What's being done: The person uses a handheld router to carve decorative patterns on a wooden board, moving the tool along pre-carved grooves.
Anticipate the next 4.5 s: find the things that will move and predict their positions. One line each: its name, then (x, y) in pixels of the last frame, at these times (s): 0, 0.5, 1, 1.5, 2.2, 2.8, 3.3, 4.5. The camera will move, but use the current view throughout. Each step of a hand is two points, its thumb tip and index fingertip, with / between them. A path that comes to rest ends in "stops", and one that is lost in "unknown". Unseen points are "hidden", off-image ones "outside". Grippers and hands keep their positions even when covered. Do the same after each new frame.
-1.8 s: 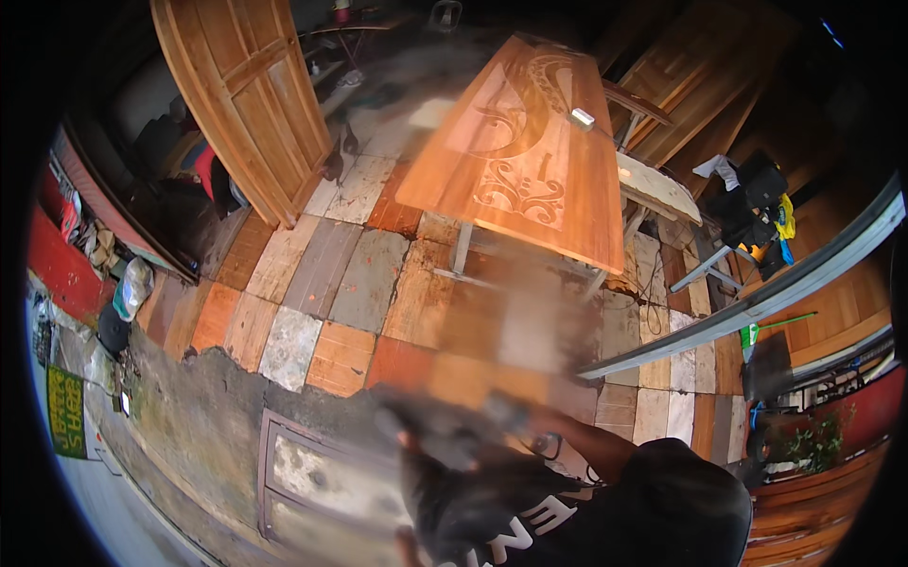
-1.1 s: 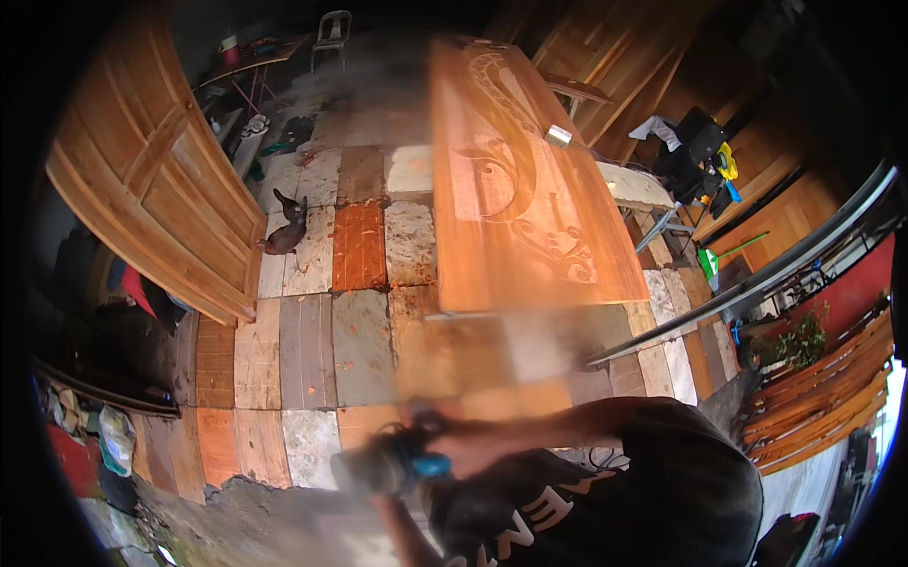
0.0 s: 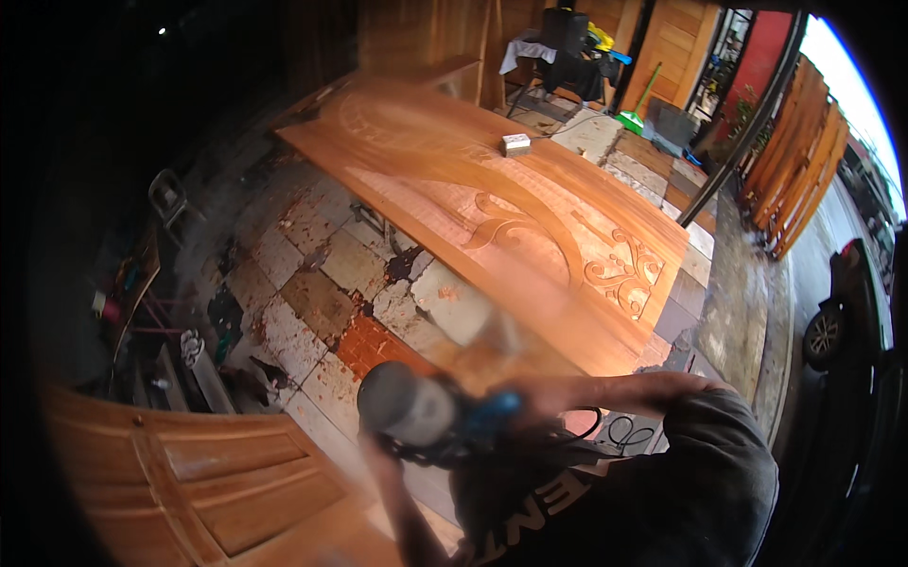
grey and blue handheld router: (423, 411) (443, 250) (475, 188) (468, 173) (470, 174) (470, 170) (474, 180) (465, 161)
black power cord: (590, 421) (539, 381) (475, 303) (456, 259) (458, 255) (471, 261) (483, 266) (483, 266)
left hand: (369, 429)/(375, 418) (386, 238)/(406, 228) (443, 167)/(461, 171) (466, 158)/(485, 170) (448, 173)/(458, 163) (459, 173)/(469, 166) (487, 173)/(488, 183) (457, 170)/(475, 162)
right hand: (516, 430)/(483, 412) (487, 335)/(482, 313) (476, 258)/(486, 241) (465, 247)/(475, 233) (470, 245)/(494, 229) (478, 222)/(512, 225) (509, 213)/(541, 223) (528, 146)/(562, 155)

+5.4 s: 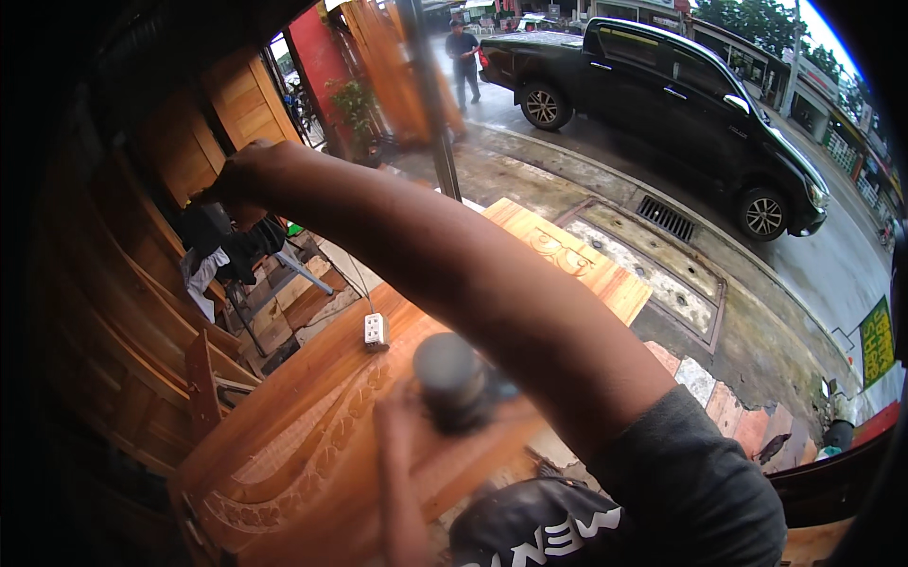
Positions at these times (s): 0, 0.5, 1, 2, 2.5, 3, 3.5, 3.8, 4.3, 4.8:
black power cord: (573, 382) (573, 382) (573, 382) (573, 382) (573, 382) (507, 366) (415, 333) (406, 354) (436, 348) (433, 362)
left hand: (411, 394)/(412, 382) (409, 381)/(411, 377) (402, 379)/(410, 371) (454, 440)/(438, 433) (474, 433)/(454, 423) (438, 417)/(441, 417) (431, 413)/(436, 411) (430, 417)/(439, 416) (424, 407)/(431, 411) (439, 424)/(435, 413)
right hand: (252, 226)/(218, 187) (411, 245)/(405, 206) (528, 357)/(522, 355) (484, 430)/(484, 423) (492, 417)/(495, 407) (497, 398)/(504, 396) (437, 309)/(444, 303) (405, 332)/(413, 328) (455, 319)/(450, 322) (459, 343)/(453, 348)

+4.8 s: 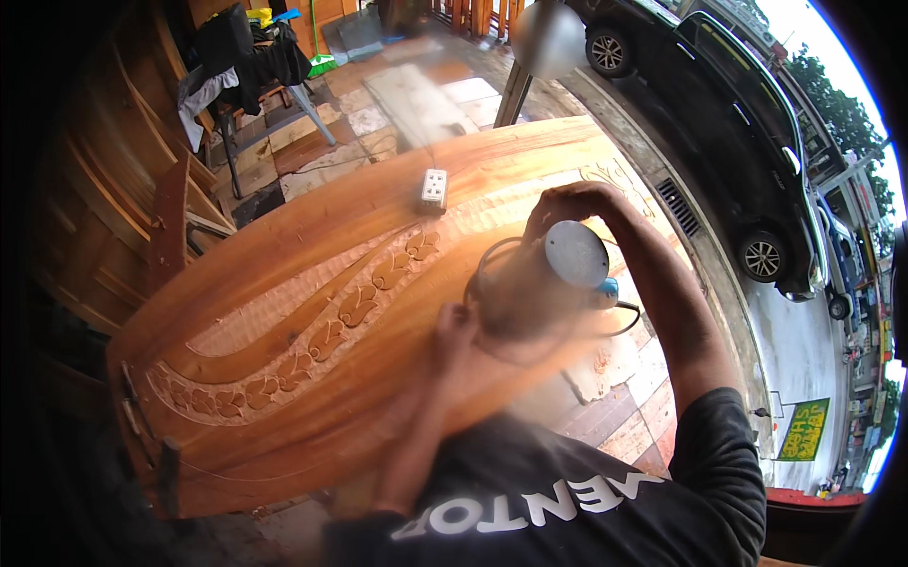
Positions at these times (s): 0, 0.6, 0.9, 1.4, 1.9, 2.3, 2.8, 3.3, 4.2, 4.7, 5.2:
black power cord: (492, 249) (486, 242) (519, 211) (470, 388) (364, 434) (370, 446) (399, 458) (376, 424) (307, 207) (332, 180) (344, 377)
left hand: (475, 321)/(470, 308) (456, 333)/(453, 322) (395, 346)/(392, 344) (275, 415)/(268, 407) (130, 365)/(125, 344) (285, 285)/(290, 281) (382, 311)/(386, 288) (405, 195)/(398, 187) (407, 191)/(407, 182) (416, 192)/(420, 188) (425, 186)/(425, 183)
right hand: (542, 240)/(528, 242) (511, 223)/(511, 222) (593, 197)/(588, 197) (585, 385)/(578, 372) (606, 306)/(624, 279) (597, 327)/(613, 299) (598, 327)/(619, 303) (600, 342)/(620, 322) (611, 354)/(632, 338) (609, 360)/(629, 343) (602, 357)/(618, 339)

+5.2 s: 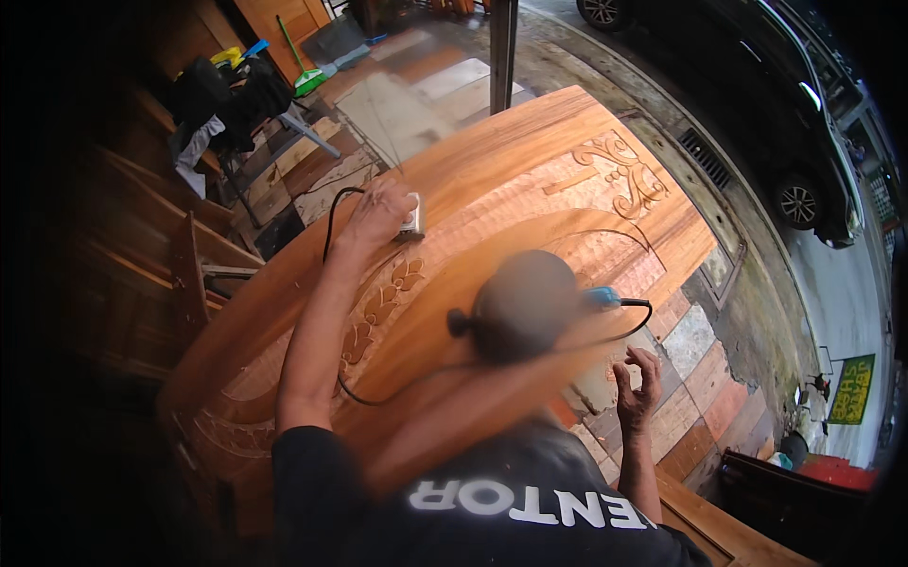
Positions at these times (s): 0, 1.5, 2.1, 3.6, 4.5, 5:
black power cord: (369, 401) (327, 350) (327, 350) (327, 350) (395, 342) (415, 231)
left hand: (405, 212)/(404, 209) (466, 326)/(461, 305) (452, 323)/(426, 298) (517, 391)/(500, 380) (292, 405)/(282, 391) (257, 403)/(243, 395)
right hand: (616, 367)/(631, 348) (596, 383)/(612, 364) (640, 398)/(654, 382) (628, 346)/(648, 313) (624, 373)/(631, 366) (630, 196)/(629, 183)

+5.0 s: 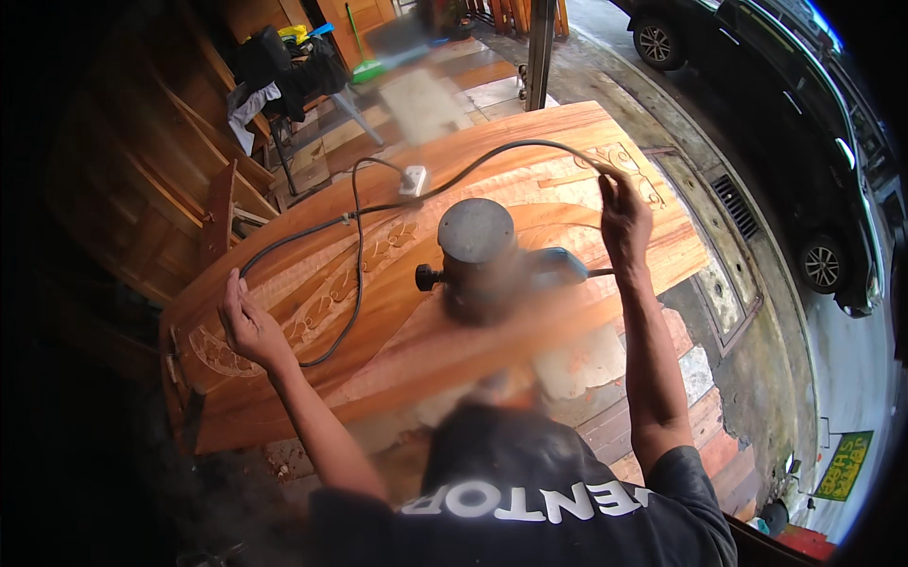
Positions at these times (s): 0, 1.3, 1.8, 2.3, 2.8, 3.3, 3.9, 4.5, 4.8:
black power cord: (418, 198) (441, 261) (447, 259) (440, 249) (440, 231) (434, 241) (460, 191) (470, 98) (537, 75)
white extension socket box: (413, 183) (413, 183) (413, 183) (368, 197) stops
left hand: (241, 282)/(233, 270) (394, 258)/(378, 243) (423, 215)/(385, 198) (376, 217)/(351, 207) (423, 288)/(431, 283) (389, 249)/(380, 230) (413, 214)/(405, 197) (364, 186)/(359, 174) (427, 101)/(428, 91)
right hand: (602, 181)/(603, 171) (584, 224)/(583, 214) (588, 217)/(593, 216) (601, 209)/(608, 209) (557, 262)/(556, 257) (588, 248)/(589, 228) (527, 196)/(511, 153) (579, 86)/(584, 75) (645, 92)/(649, 77)

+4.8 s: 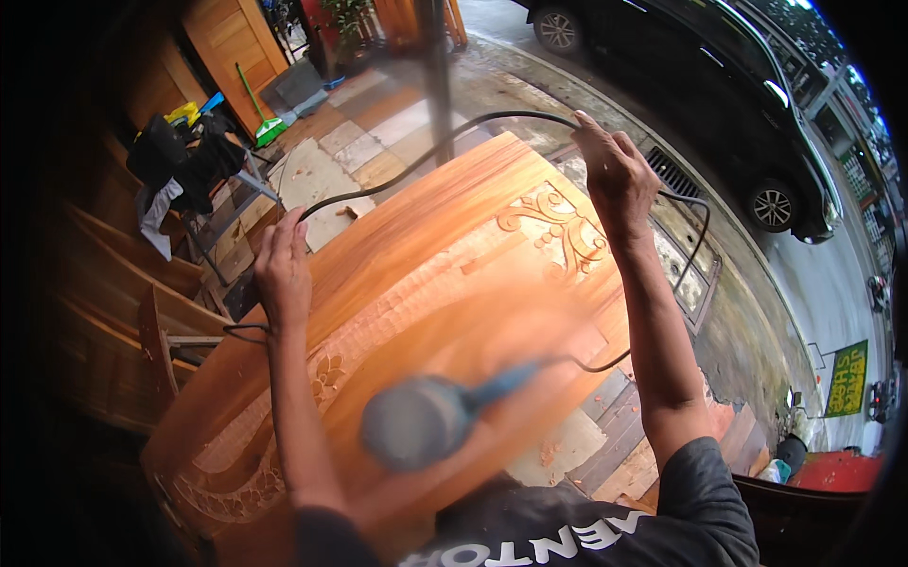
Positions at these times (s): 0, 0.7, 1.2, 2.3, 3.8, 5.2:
grey and blue handheld router: (420, 421) (420, 421) (420, 421) (405, 430) (416, 427) (495, 416)
black power cord: (426, 153) (504, 178) (476, 198) (566, 204) stops
left hand: (300, 226)/(298, 211) (380, 223)/(378, 199) (339, 359)/(332, 340) (347, 405)/(353, 395) (375, 415)/(380, 417) (429, 386)/(435, 400)
right hand: (577, 137)/(581, 115) (587, 249)/(579, 239) (592, 227)/(604, 201) (489, 434)/(476, 407) (504, 430)/(490, 409) (559, 434)/(548, 410)

